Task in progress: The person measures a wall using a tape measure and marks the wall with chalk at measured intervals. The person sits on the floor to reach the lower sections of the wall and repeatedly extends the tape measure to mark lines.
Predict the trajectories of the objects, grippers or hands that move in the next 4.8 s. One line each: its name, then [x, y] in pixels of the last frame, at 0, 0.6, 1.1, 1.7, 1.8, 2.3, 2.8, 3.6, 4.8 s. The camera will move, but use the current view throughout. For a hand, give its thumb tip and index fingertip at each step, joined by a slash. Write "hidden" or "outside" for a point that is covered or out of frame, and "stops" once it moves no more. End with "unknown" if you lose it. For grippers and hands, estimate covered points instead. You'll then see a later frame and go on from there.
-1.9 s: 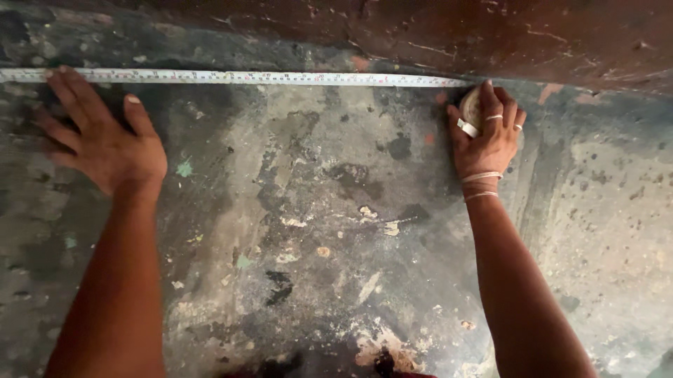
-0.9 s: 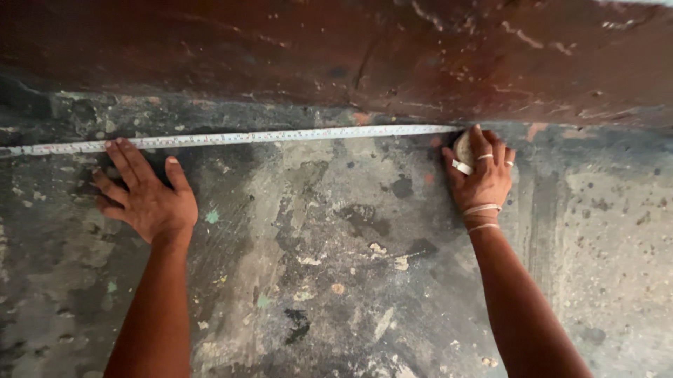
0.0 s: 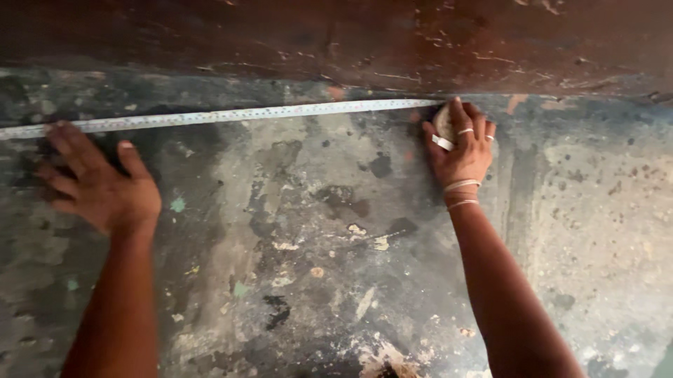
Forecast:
tape measure with cream case and white blade: [446, 123] [442, 122] [452, 124] [471, 137] [466, 136] [450, 133] [446, 127] [445, 124] [446, 121]
white chalk stick: [443, 143] [440, 142] [447, 143] [471, 154] [470, 153] [447, 152] [443, 146] [441, 143] [441, 150]
left hand: [125, 143]/[61, 126] [131, 143]/[72, 125] [137, 142]/[78, 125] [136, 142]/[68, 119] [132, 140]/[63, 116] [133, 145]/[69, 125] [135, 142]/[78, 126] [142, 143]/[88, 128] [152, 148]/[101, 131]
right hand: [425, 126]/[454, 97] [423, 126]/[452, 97] [429, 128]/[455, 101] [449, 146]/[463, 137] [445, 145]/[451, 141] [429, 135]/[456, 113] [424, 130]/[452, 103] [415, 131]/[454, 106] [427, 131]/[445, 116]

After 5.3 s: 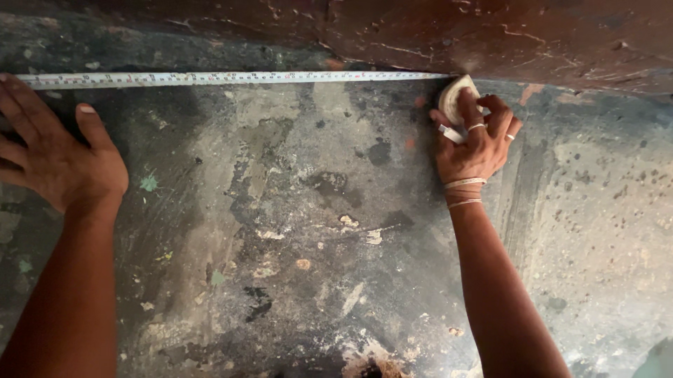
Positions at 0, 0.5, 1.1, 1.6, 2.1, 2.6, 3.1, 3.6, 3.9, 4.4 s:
tape measure with cream case and white blade: [459, 100] [460, 99] [453, 123] stops
white chalk stick: [451, 133] [452, 133] [475, 164] [22, 149] outside outside outside outside outside outside
left hand: [86, 108]/[10, 81] [88, 110]/[11, 80] [79, 112]/outside [84, 116]/outside [37, 118]/outside [30, 116]/outside [24, 118]/outside [23, 120]/outside [34, 117]/outside [51, 111]/outside
right hand: [433, 112]/[462, 93] [430, 112]/[466, 91] [455, 141]/[474, 147] [38, 182]/[16, 137] outside outside outside outside outside outside

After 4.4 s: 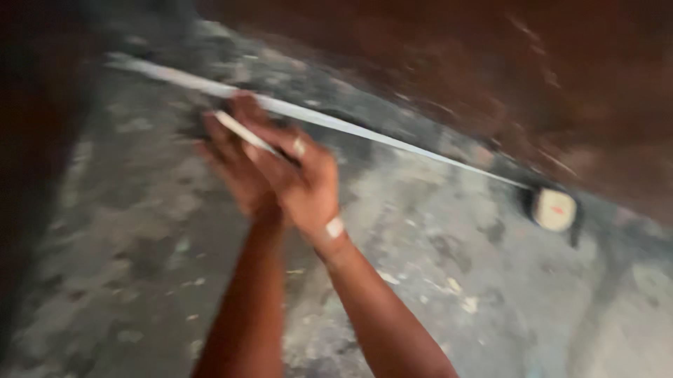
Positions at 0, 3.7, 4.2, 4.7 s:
white chalk stick: [244, 132] [598, 177] stops
right hand: [265, 160]/[265, 137] [598, 185]/[606, 166] [598, 184]/[603, 166] [602, 185]/[610, 167]

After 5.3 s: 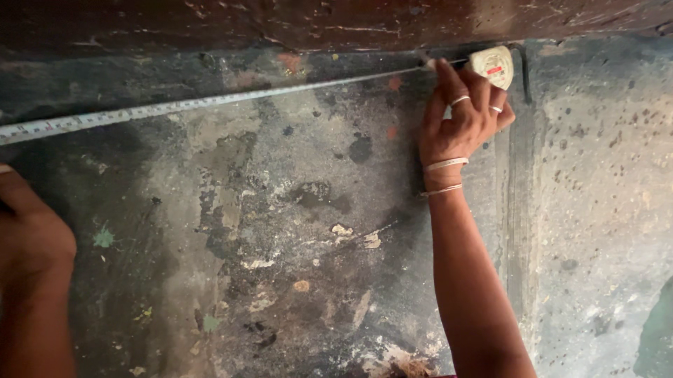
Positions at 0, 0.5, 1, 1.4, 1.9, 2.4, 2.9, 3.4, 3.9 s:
tape measure with cream case and white blade: [491, 68] [476, 78] [456, 124] [426, 328] outside outside [401, 364] outside outside
white chalk stick: [434, 71] [466, 112] [461, 105] [409, 297] outside outside [414, 339] outside [252, 363]
right hand: [443, 81]/[442, 59] [457, 73]/[498, 54] [446, 119]/[475, 92] [398, 303]/[424, 272] outside outside [371, 337]/[382, 321] outside [242, 377]/[248, 365]

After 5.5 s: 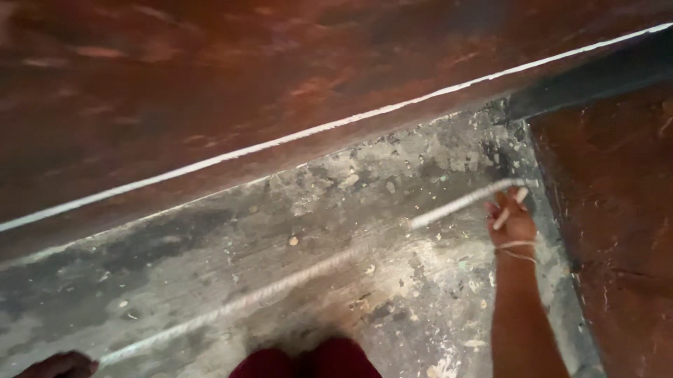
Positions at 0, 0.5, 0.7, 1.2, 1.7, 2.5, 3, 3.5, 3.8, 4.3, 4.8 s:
tape measure with cream case and white blade: [79, 366] [160, 299] [133, 288] [127, 296] [135, 287] [123, 272] [125, 272] [129, 260] [123, 253] [134, 253] [128, 249]
white chalk stick: [510, 209] [402, 217] [386, 229] [380, 225] [379, 224] [377, 192] [388, 183] [372, 171] [356, 170] [349, 168] [344, 167]
left hand: [85, 365]/[80, 360] [175, 297]/[171, 298] [150, 286]/[146, 286] [136, 309]/[150, 299] [151, 293]/[154, 290] [141, 261]/[135, 263] [144, 262]/[138, 261] [145, 248]/[141, 250] [138, 239]/[138, 245] [149, 244]/[147, 244] [146, 240]/[140, 240]
right hand: [503, 192]/[506, 193] [394, 219]/[390, 216] [379, 229]/[378, 239] [362, 234]/[374, 224] [360, 233]/[374, 224] [372, 183]/[382, 170] [373, 170]/[377, 160] [362, 164]/[374, 150] [352, 167]/[366, 143] [352, 169]/[355, 138] [354, 171]/[350, 139]

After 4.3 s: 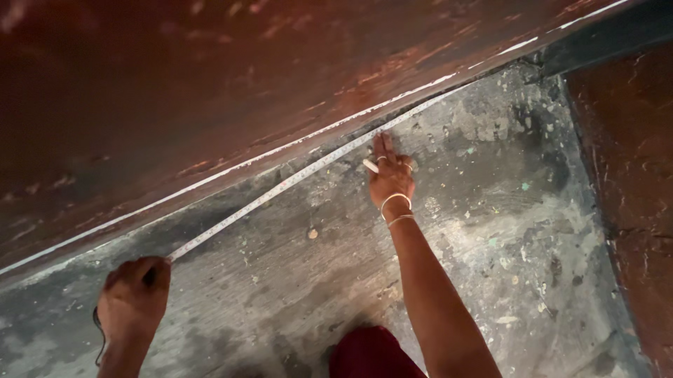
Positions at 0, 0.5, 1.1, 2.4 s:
tape measure with cream case and white blade: [149, 275] [142, 266] outside [183, 328]
white chalk stick: [370, 166] [364, 162] [367, 150] [354, 250]
left hand: [163, 261]/[161, 260] [159, 253]/[153, 252] outside [195, 315]/[188, 318]
right hand: [373, 167]/[377, 132] [374, 167]/[371, 131] [374, 159]/[376, 124] [355, 250]/[361, 226]

